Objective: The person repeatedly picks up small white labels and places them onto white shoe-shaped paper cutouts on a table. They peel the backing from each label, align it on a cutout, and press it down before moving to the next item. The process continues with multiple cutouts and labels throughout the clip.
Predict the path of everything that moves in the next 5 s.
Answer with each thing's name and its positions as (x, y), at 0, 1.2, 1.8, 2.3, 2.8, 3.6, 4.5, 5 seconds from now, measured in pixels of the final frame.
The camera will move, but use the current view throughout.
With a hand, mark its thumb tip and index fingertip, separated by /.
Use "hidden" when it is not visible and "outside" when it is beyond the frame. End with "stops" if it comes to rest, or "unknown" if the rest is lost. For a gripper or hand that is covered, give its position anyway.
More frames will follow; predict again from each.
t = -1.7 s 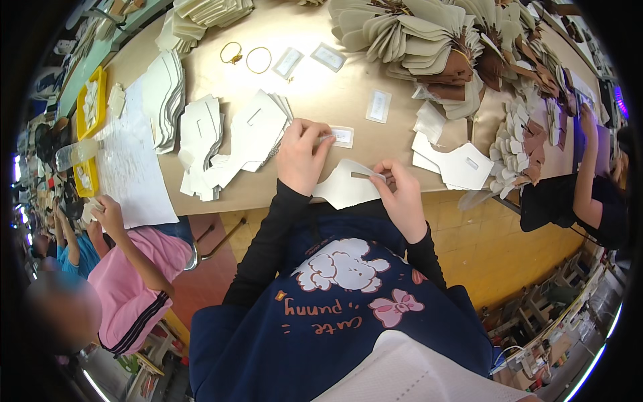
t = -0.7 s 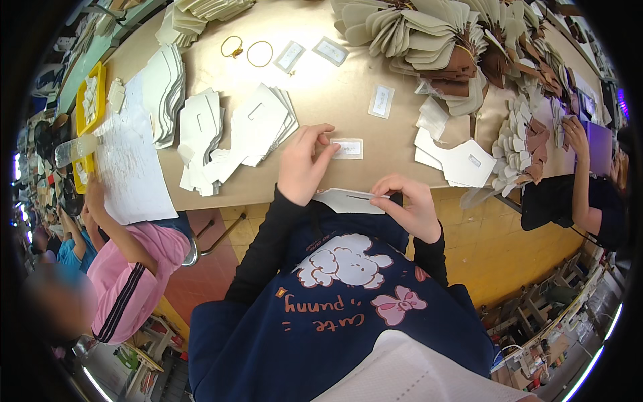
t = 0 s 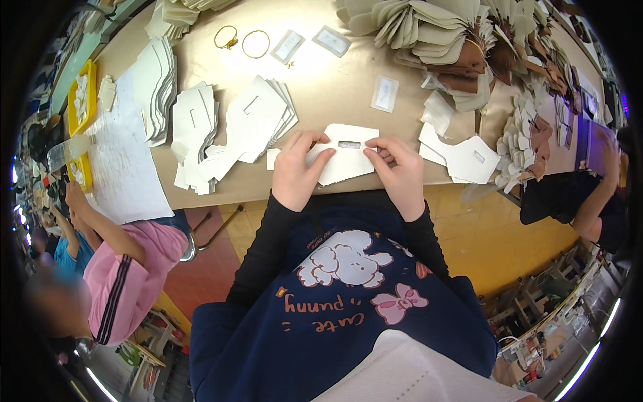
right hand: (369, 152)/(371, 145) (369, 146)/(373, 140) (369, 146)/(373, 139) (368, 146)/(373, 140) (368, 146)/(371, 139) (367, 146)/(367, 132) stops

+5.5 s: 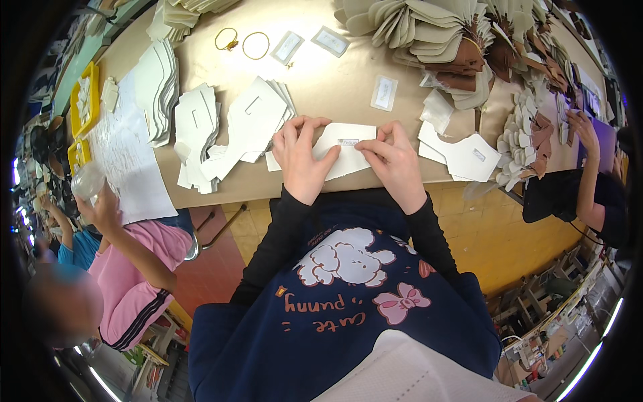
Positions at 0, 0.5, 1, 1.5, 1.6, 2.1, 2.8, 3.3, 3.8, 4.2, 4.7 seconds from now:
white shoe-shaped cutout with slot: (344, 157) (346, 161) (354, 200) (469, 174) (489, 191) stops
small white printed label: (348, 142) (348, 142) (414, 149) (473, 158) (473, 159) stops
small white printed label: (384, 93) (384, 93) (384, 93) (384, 93) (384, 93) (385, 103) (352, 130) (357, 129) (366, 139) (362, 137) (358, 136)
translucent white label backing patch: (384, 93) (384, 93) (384, 93) (384, 93) (384, 93) (385, 103) (352, 130) (354, 127) (363, 134) (348, 130) (357, 133)
left hand: (335, 150)/(327, 124) (340, 150)/(326, 122) (349, 169)/(347, 132) (256, 119)/(232, 103) (255, 121)/(238, 109) (326, 141)/(316, 117) (343, 132)/(348, 124) (353, 142)/(353, 133) (353, 144)/(352, 137) (354, 141)/(354, 141) (356, 145)/(354, 142)
right hand: (366, 151)/(361, 145) (366, 167)/(355, 144) (383, 164)/(380, 156) (481, 151)/(495, 137) (441, 135)/(451, 115) (376, 108)/(380, 94) (354, 142)/(361, 126) (370, 139)/(369, 129) (372, 144)/(369, 139) (367, 149)/(364, 142) (369, 149)/(370, 137)

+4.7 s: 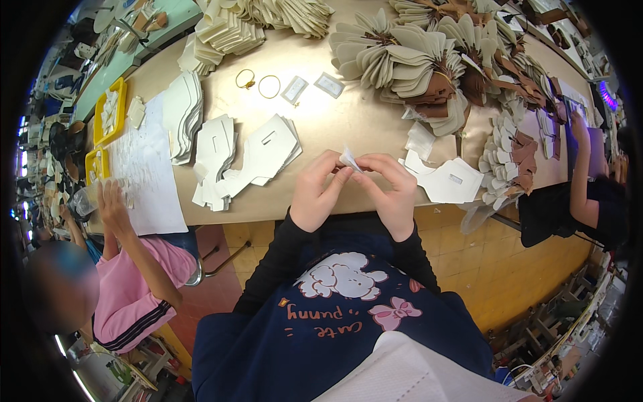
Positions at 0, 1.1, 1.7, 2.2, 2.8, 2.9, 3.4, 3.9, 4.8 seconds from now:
small white printed label: (350, 161) (367, 182) (361, 172) (377, 181) (372, 182) (373, 181) (481, 162) (421, 185) (377, 171)
translucent white label backing patch: (349, 159) (367, 182) (361, 172) (377, 184) (374, 192) (375, 192) (362, 206) (360, 155) (352, 153)
left hand: (349, 169)/(347, 167) (364, 184)/(357, 187) (364, 181)/(357, 186) (376, 180)/(364, 191) (376, 189)/(369, 196) (376, 191)/(370, 198) (359, 205)/(351, 211) (360, 149)/(370, 135) (347, 180)/(357, 174)
right hand: (359, 172)/(359, 162) (393, 149)/(390, 153) (363, 168)/(370, 178) (382, 167)/(386, 177) (375, 174)/(379, 186) (378, 173)/(381, 184) (493, 158)/(473, 169) (431, 165)/(417, 184) (383, 159)/(372, 152)

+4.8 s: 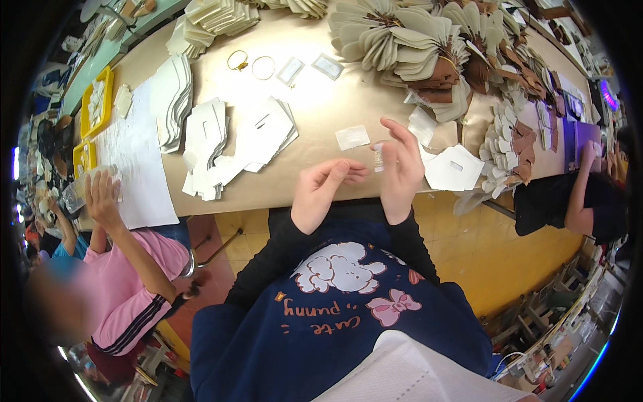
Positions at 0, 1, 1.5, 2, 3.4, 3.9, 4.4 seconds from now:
small white printed label: (379, 157) (310, 142) (352, 162) (355, 158) (361, 150) (370, 149) (349, 142)
left hand: (347, 166)/(357, 159) (293, 143)/(298, 142) (338, 160)/(336, 137) (341, 159)/(341, 154) (338, 152)/(337, 144) (334, 158)/(341, 146) (333, 160)/(337, 150)
right hand: (386, 144)/(373, 137) (392, 148)/(390, 143) (359, 159)/(351, 147) (361, 157)/(359, 156) (373, 148)/(370, 143) (381, 149)/(377, 145) (359, 139)/(357, 139)

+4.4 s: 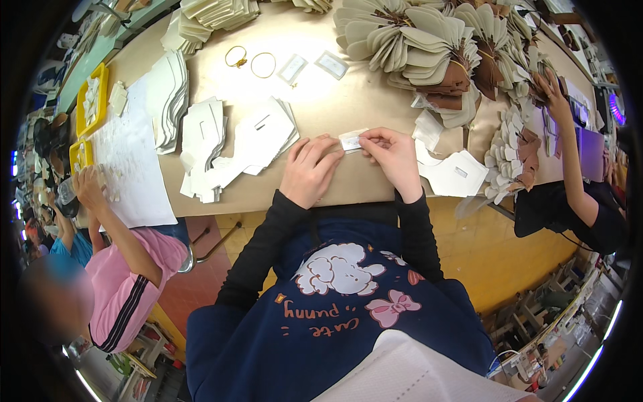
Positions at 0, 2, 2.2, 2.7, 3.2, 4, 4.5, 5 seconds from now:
left hand: (335, 161)/(340, 151) (331, 165)/(342, 153) (332, 161)/(343, 147) (331, 162)/(345, 148) (333, 163)/(344, 148) (334, 163)/(345, 148) (342, 161)/(349, 142) (268, 132)/(239, 113)
right hand: (362, 140)/(360, 140) (364, 143)/(365, 141) (365, 139)/(366, 137) (366, 138)/(367, 137) (370, 137)/(374, 123) (360, 157)/(367, 131) (362, 163)/(376, 134) (336, 166)/(351, 127)

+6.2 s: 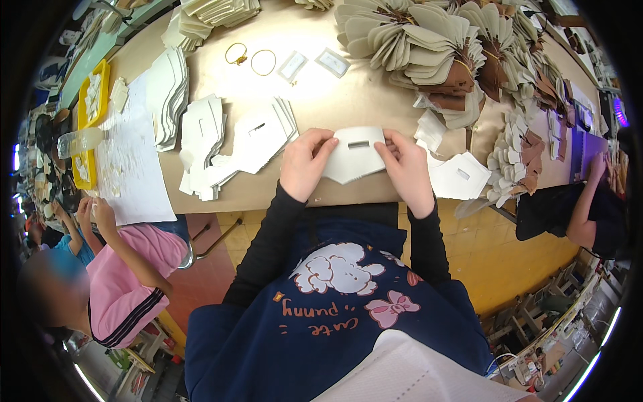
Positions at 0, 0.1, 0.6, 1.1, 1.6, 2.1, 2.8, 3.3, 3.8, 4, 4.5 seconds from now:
small white printed label: (354, 142) (354, 142) (359, 144) (370, 171) (370, 197) (368, 204) (361, 151) stops
translucent white label backing patch: (353, 141) (353, 141) (357, 143) (370, 171) (370, 197) (368, 204) (361, 151) stops
white shoe-shaped cutout with slot: (352, 157) (349, 177) (349, 195) (349, 195) (349, 195) (349, 195) (349, 195) (357, 197) (360, 209) (355, 198) (364, 191)
left hand: (334, 141)/(332, 139) (332, 146)/(328, 142) (354, 153)/(348, 132) (363, 172)/(365, 172) (356, 184)/(379, 179) (373, 185)/(380, 201) (346, 155)/(342, 157) (359, 183)/(362, 150) (356, 185)/(347, 143) (339, 183)/(340, 158) (354, 179)/(357, 156)
right hand: (376, 148)/(377, 138) (375, 169)/(374, 159) (380, 170)/(383, 158) (371, 179)/(367, 176) (380, 190)/(365, 192) (375, 190)/(372, 203) (385, 167)/(386, 164) (368, 191)/(379, 187) (381, 202)/(383, 200) (378, 193)/(379, 191) (370, 146)/(375, 138)

